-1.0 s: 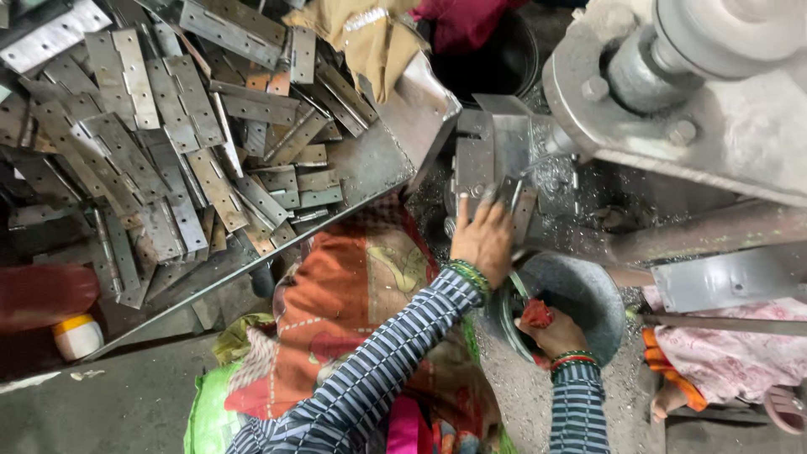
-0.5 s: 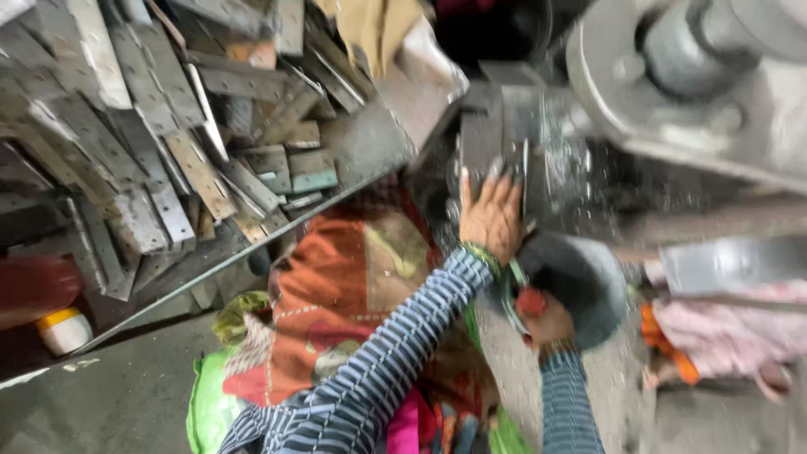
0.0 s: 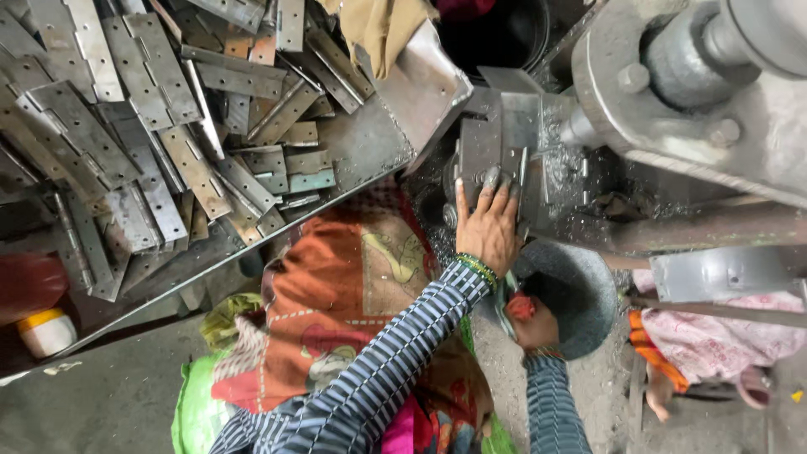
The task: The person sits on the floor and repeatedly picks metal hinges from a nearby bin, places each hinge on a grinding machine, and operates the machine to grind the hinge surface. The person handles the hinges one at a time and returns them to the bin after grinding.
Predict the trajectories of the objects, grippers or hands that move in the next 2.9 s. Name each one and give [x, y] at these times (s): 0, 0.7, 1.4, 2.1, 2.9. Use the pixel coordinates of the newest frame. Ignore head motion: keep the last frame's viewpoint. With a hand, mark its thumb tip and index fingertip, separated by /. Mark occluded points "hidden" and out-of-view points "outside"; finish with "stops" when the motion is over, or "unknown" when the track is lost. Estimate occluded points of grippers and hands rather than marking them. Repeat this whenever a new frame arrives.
metal hinge: [520, 180] [521, 171] [524, 152] [527, 145] [529, 83]
crank handle with red cloth grip: [518, 304] [519, 309] [535, 310] [543, 307] [534, 318]
left hand: [520, 235]/[510, 192] [523, 212]/[513, 178] [518, 194]/[516, 164] [512, 173]/[518, 148] [538, 200]/[530, 164]
right hand: [507, 306]/[521, 299] [510, 313]/[519, 312] [522, 319]/[535, 313] [527, 323]/[544, 320] [518, 326]/[538, 320]

